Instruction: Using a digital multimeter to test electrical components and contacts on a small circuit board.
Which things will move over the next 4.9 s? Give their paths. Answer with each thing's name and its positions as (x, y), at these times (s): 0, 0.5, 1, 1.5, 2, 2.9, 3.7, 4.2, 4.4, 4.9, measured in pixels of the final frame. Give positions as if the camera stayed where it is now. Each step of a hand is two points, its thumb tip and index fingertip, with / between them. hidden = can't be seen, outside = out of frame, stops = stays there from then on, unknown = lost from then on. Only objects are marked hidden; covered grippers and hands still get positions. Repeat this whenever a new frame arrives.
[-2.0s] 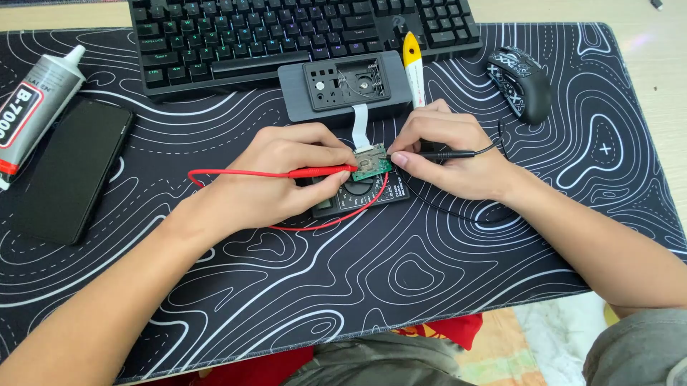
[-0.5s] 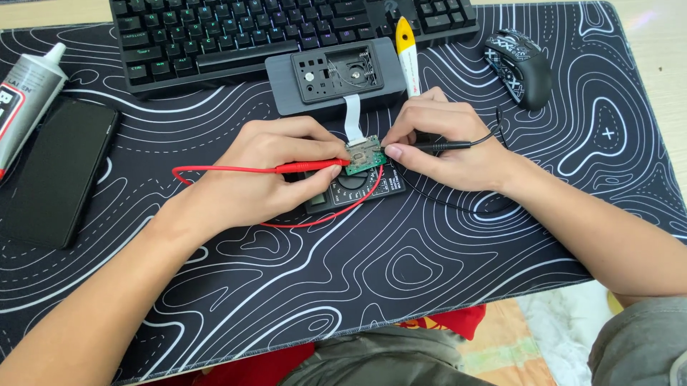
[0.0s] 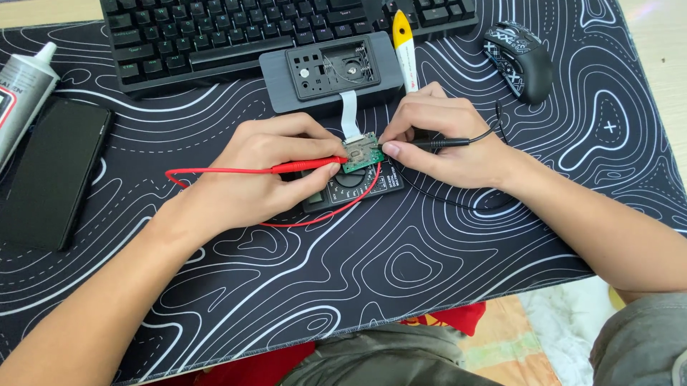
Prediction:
left hand: (337, 165)/(348, 159) (340, 166)/(351, 156) (338, 165)/(351, 156) (341, 165)/(353, 154) (340, 166)/(354, 154) (345, 167)/(360, 151) (344, 167)/(358, 154) (342, 166)/(354, 153) (345, 167)/(358, 150) (347, 166)/(359, 151)

